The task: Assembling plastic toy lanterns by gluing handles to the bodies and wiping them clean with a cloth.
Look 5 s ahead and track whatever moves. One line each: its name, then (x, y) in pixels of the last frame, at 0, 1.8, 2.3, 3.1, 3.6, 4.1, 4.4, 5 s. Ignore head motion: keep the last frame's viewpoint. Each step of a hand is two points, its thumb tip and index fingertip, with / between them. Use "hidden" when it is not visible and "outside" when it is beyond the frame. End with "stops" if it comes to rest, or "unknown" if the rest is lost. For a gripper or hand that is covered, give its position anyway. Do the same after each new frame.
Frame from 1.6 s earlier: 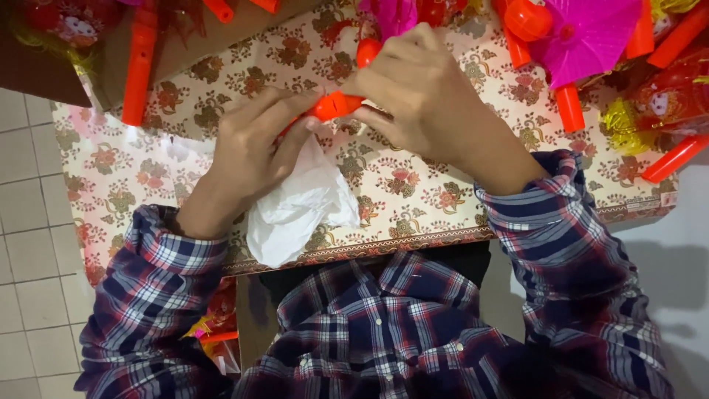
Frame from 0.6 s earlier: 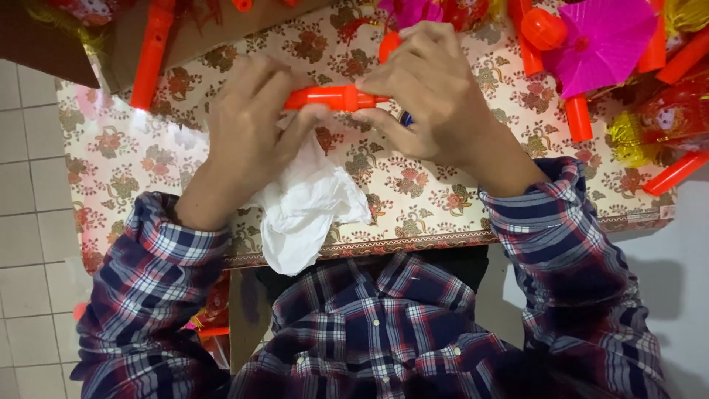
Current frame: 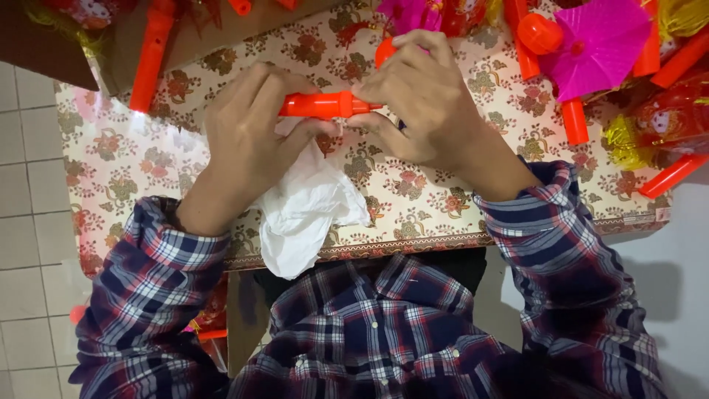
red toy lantern with pink roof: (423, 16) (385, 40) (387, 44) (269, 54) (307, 75) (329, 86) (314, 74) (306, 68)
white wiping cloth: (308, 206) (308, 206) (308, 206) (292, 210) (372, 98) (380, 120) (377, 104) (367, 85)
left hand: (344, 133)/(301, 96) (236, 65)/(258, 43) (340, 139)/(277, 35) (233, 75)/(177, 16) (314, 125)/(262, 38) (328, 147)/(280, 98) (310, 127)/(275, 63) (301, 112)/(270, 55)
right hand: (342, 122)/(362, 92) (391, 70)/outside (407, 56)/(416, 21) (314, 207)/(291, 198) (360, 108)/(390, 48) (351, 130)/(389, 54) (378, 75)/(365, 45) (369, 129)/(366, 96)

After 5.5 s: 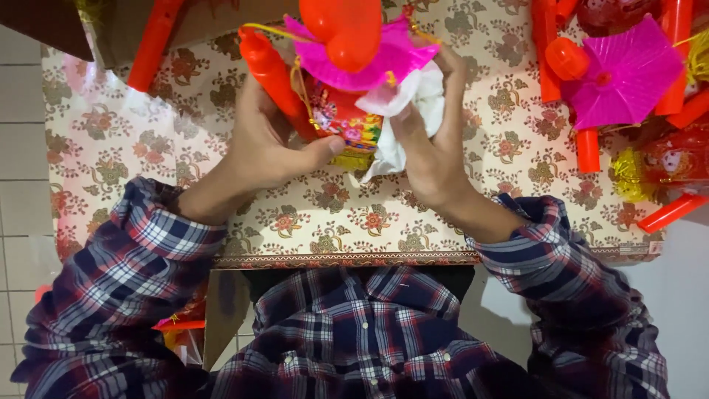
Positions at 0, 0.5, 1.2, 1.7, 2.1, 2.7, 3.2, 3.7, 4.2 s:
red toy lantern with pink roof: (352, 89) (364, 78) (332, 62) (341, 64) (330, 60) (362, 98) (334, 69) (322, 65) (333, 84)
white wiping cloth: (408, 113) (432, 104) (464, 92) (378, 129) (379, 120) (429, 141) (409, 106) (365, 153) (429, 95)
left hand: (342, 137)/(311, 71) (342, 132)/(316, 53) (306, 96)/(303, 62) (332, 127)/(301, 50) (314, 111)/(287, 30) (350, 157)/(325, 65) (302, 105)/(286, 26) (303, 108)/(281, 20) (329, 144)/(302, 45)
right hand: (394, 104)/(423, 41) (401, 97)/(411, 61) (432, 106)/(510, 65) (396, 142)/(417, 117) (398, 133)/(404, 131) (421, 124)/(425, 123) (401, 114)/(397, 76) (365, 159)/(389, 115) (406, 105)/(425, 79)

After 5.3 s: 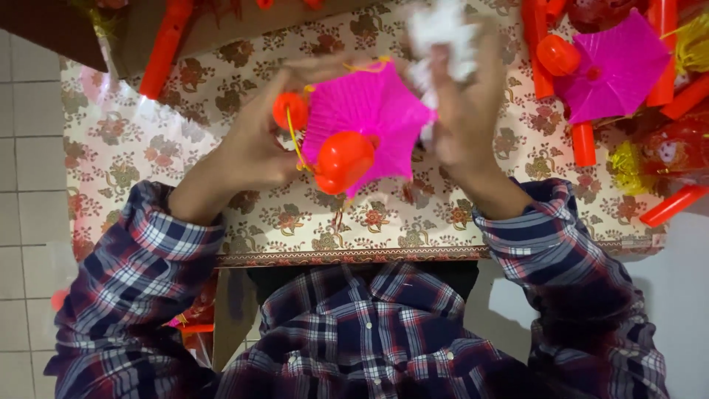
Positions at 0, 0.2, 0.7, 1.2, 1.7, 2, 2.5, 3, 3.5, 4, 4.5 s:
red toy lantern with pink roof: (360, 122) (354, 90) (352, 96) (349, 88) (363, 112) (362, 112) (367, 128) (371, 124) (346, 73) (347, 83) (345, 90)
white wiping cloth: (441, 47) (468, 87) (414, 114) (429, 105) (407, 96) (412, 94) (426, 114) (443, 88) (389, 121) (390, 128) (401, 108)
left hand: (337, 154)/(331, 101) (366, 137)/(325, 77) (358, 145)/(322, 91) (359, 146)/(315, 71) (355, 140)/(340, 116) (353, 142)/(337, 115) (332, 147)/(329, 127) (347, 155)/(326, 118) (333, 118)/(298, 64) (351, 126)/(301, 69) (353, 138)/(301, 56)
right hand: (439, 47)/(450, 18) (512, 74)/(482, 51) (394, 107)/(383, 104) (416, 86)/(404, 97) (394, 98)/(413, 28) (397, 94)/(394, 52) (407, 114)/(428, 79) (435, 87)/(465, 81) (397, 102)/(393, 102) (401, 113)/(388, 100) (418, 93)/(410, 83)

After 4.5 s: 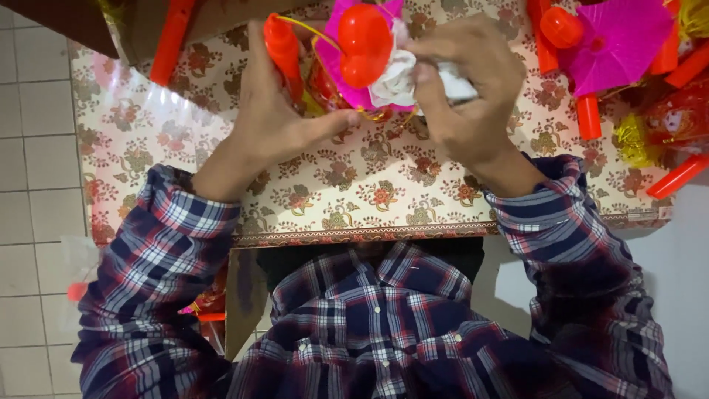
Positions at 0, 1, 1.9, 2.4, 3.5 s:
red toy lantern with pink roof: (352, 64) (348, 57) (295, 25) (322, 41) (347, 37)
white wiping cloth: (408, 80) (415, 107) (385, 76) (390, 87) (414, 81)
left hand: (361, 112)/(309, 31) (373, 120)/(309, 38) (243, 28)/outside (342, 102)/outside (296, 65)/(286, 42)
right hand: (424, 64)/(416, 54) (404, 98)/(404, 96) (397, 69)/(406, 63) (387, 87)/(398, 67) (369, 99)/(426, 15)

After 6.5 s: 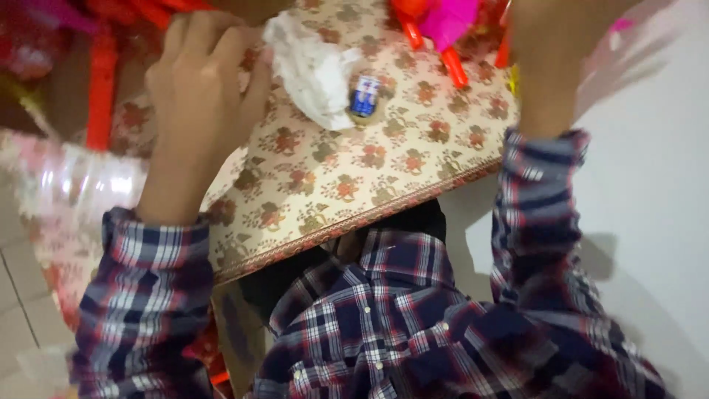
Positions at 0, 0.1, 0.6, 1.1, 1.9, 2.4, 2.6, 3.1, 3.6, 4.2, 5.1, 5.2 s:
red toy lantern with pink roof: hidden hidden hidden hidden (360, 19) (482, 99) (505, 133) (411, 43) (379, 34) (393, 45) (379, 39) (379, 39)
orange-red plastic handle tube: hidden hidden hidden (392, 4) (480, 84) (604, 31) (615, 29) (543, 38) (543, 36) (525, 89) (450, 118) (451, 114)
left hand: (267, 45)/(254, 36) (296, 33)/outside (274, 24)/outside (336, 43)/outside unknown
right hand: (448, 22)/outside (421, 25)/outside (354, 20)/(370, 0) (410, 20)/(415, 37) (499, 62)/(491, 93) (632, 15)/(573, 50) (578, 180)/(515, 101) (583, 27)/(526, 27) (527, 49)/(518, 46) (521, 78)/(505, 85) (438, 130)/(440, 108) (443, 115)/(443, 100)

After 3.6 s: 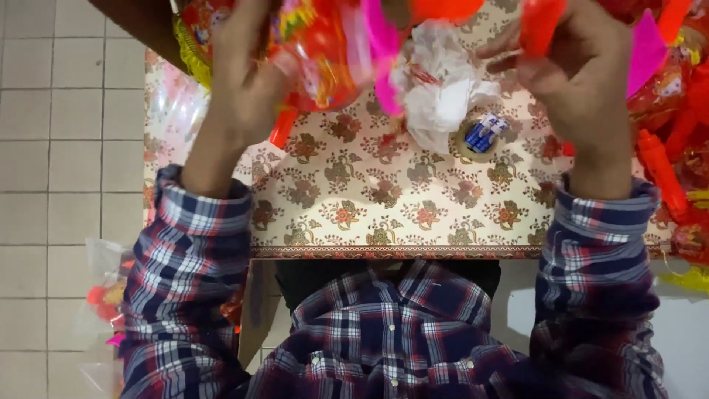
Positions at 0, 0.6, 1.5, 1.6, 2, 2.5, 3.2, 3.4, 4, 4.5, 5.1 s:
red toy lantern with pink roof: (327, 55) (356, 57) (332, 58) stops
orange-red plastic handle tube: (541, 24) (524, 84) (435, 130) (436, 124) (433, 114) (432, 113) (431, 115) (432, 119) (445, 106) (385, 149) (404, 173)
left hand: (287, 60)/outside (321, 53)/outside (408, 140)/(396, 113) (408, 137)/(397, 109) (393, 127)/(387, 101) (391, 124)/(385, 99) (398, 129)/(387, 103) (399, 133)/(389, 108) (383, 122)/(377, 110) (399, 160)/(392, 136) (399, 192)/(415, 155)
right hand: (522, 42)/(511, 38) (518, 74)/(502, 79) (423, 143)/(424, 118) (429, 123)/(426, 109) (437, 124)/(439, 108) (445, 121)/(437, 101) (426, 114)/(438, 100) (430, 124)/(442, 105) (442, 116)/(457, 98) (442, 128)/(433, 119) (480, 132)/(495, 112)

